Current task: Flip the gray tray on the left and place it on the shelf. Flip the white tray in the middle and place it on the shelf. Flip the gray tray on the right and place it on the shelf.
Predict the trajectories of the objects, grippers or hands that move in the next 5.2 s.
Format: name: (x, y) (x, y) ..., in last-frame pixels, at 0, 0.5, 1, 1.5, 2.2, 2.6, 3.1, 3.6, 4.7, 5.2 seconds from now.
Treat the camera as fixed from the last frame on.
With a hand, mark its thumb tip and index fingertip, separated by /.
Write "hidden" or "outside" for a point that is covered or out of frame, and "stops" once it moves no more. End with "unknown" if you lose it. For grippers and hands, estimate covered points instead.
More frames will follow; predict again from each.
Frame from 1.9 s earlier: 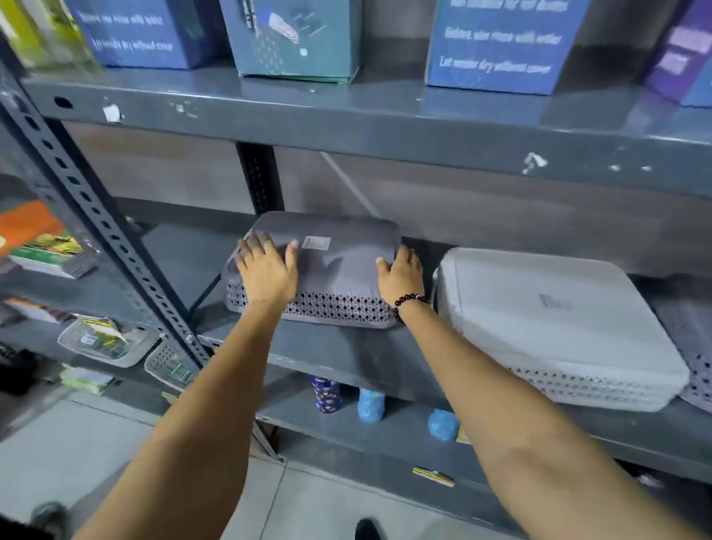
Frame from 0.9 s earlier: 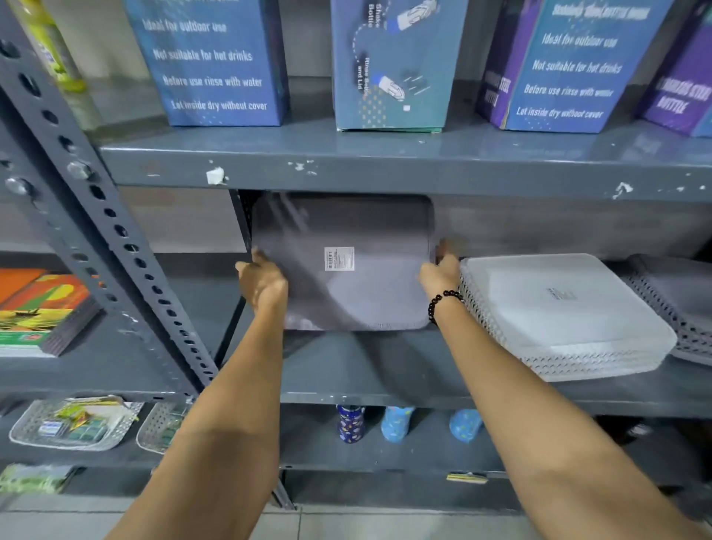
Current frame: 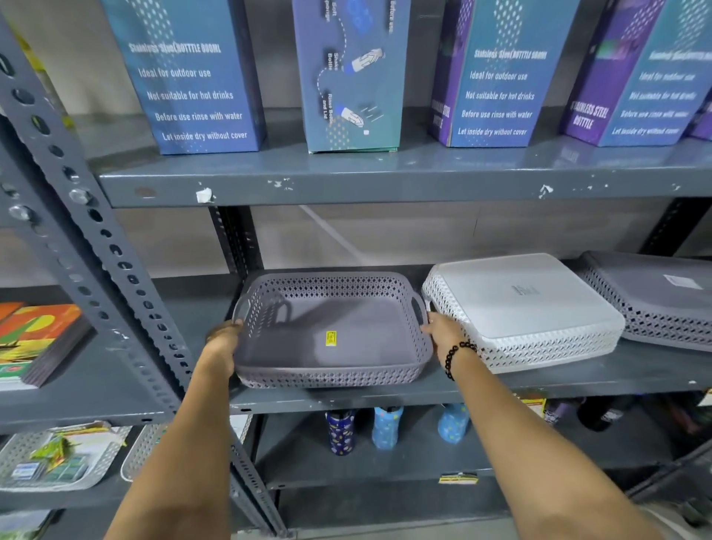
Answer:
white perforated plastic tray: (523, 308) (523, 308) (523, 309) (504, 317) (507, 280) (499, 299) (502, 316) (504, 315) (497, 317) (497, 317)
gray perforated plastic tray: (659, 297) (659, 297) (659, 297) (659, 297) (659, 297) (659, 297) (659, 297) (659, 297) (649, 308) (687, 261)
left hand: (239, 316)/(248, 326) (240, 328)/(241, 331) (356, 292)/(342, 273) (469, 277)/(437, 271) (461, 241)/(445, 251) (439, 280)/(430, 282) (441, 328)/(441, 325) (491, 301)/(476, 290) (626, 264)/(593, 277) (633, 241)/(633, 247)
right hand: (425, 327)/(416, 321) (423, 325)/(419, 310) (453, 297)/(459, 277) (557, 283)/(558, 271) (613, 237)/(596, 254) (606, 271)/(585, 286) (610, 319)/(597, 315) (625, 301)/(615, 297) outside outside

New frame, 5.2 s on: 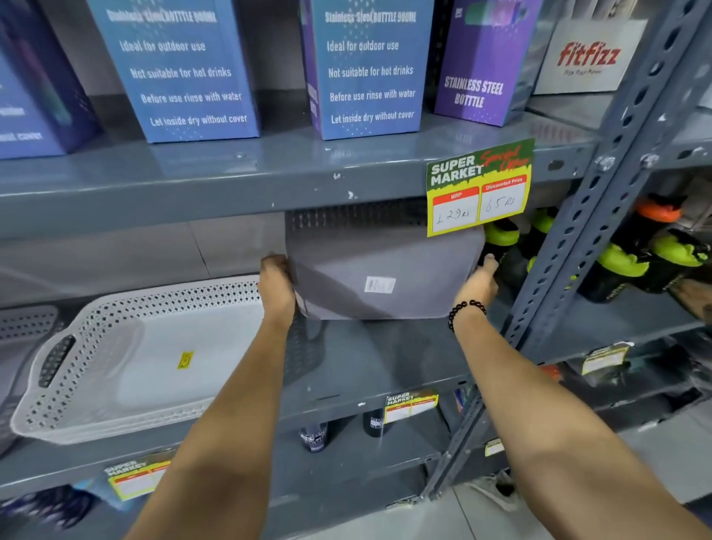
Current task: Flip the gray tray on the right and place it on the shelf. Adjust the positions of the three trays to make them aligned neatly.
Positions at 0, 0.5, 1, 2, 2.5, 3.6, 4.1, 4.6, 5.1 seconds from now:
white perforated plastic tray: (161, 356) (161, 356) (161, 356) (179, 353) (182, 352) (178, 354) (178, 355) stops
gray perforated plastic tray: (384, 263) (382, 308) (372, 320) stops
left hand: (276, 256)/(294, 259) (278, 301)/(285, 311) (282, 332)/(280, 331) (24, 342)/(26, 345) (25, 351)/(45, 338) (35, 355)/(52, 333) (37, 352)/(53, 332) (26, 361)/(49, 336) (21, 364)/(44, 341)
right hand: (485, 254)/(465, 265) (493, 287)/(476, 304) (453, 319)/(465, 324) (270, 303)/(282, 299) (274, 312)/(281, 293) (274, 326)/(272, 295) (276, 328)/(275, 297) (276, 331)/(275, 297) (276, 330)/(275, 304)

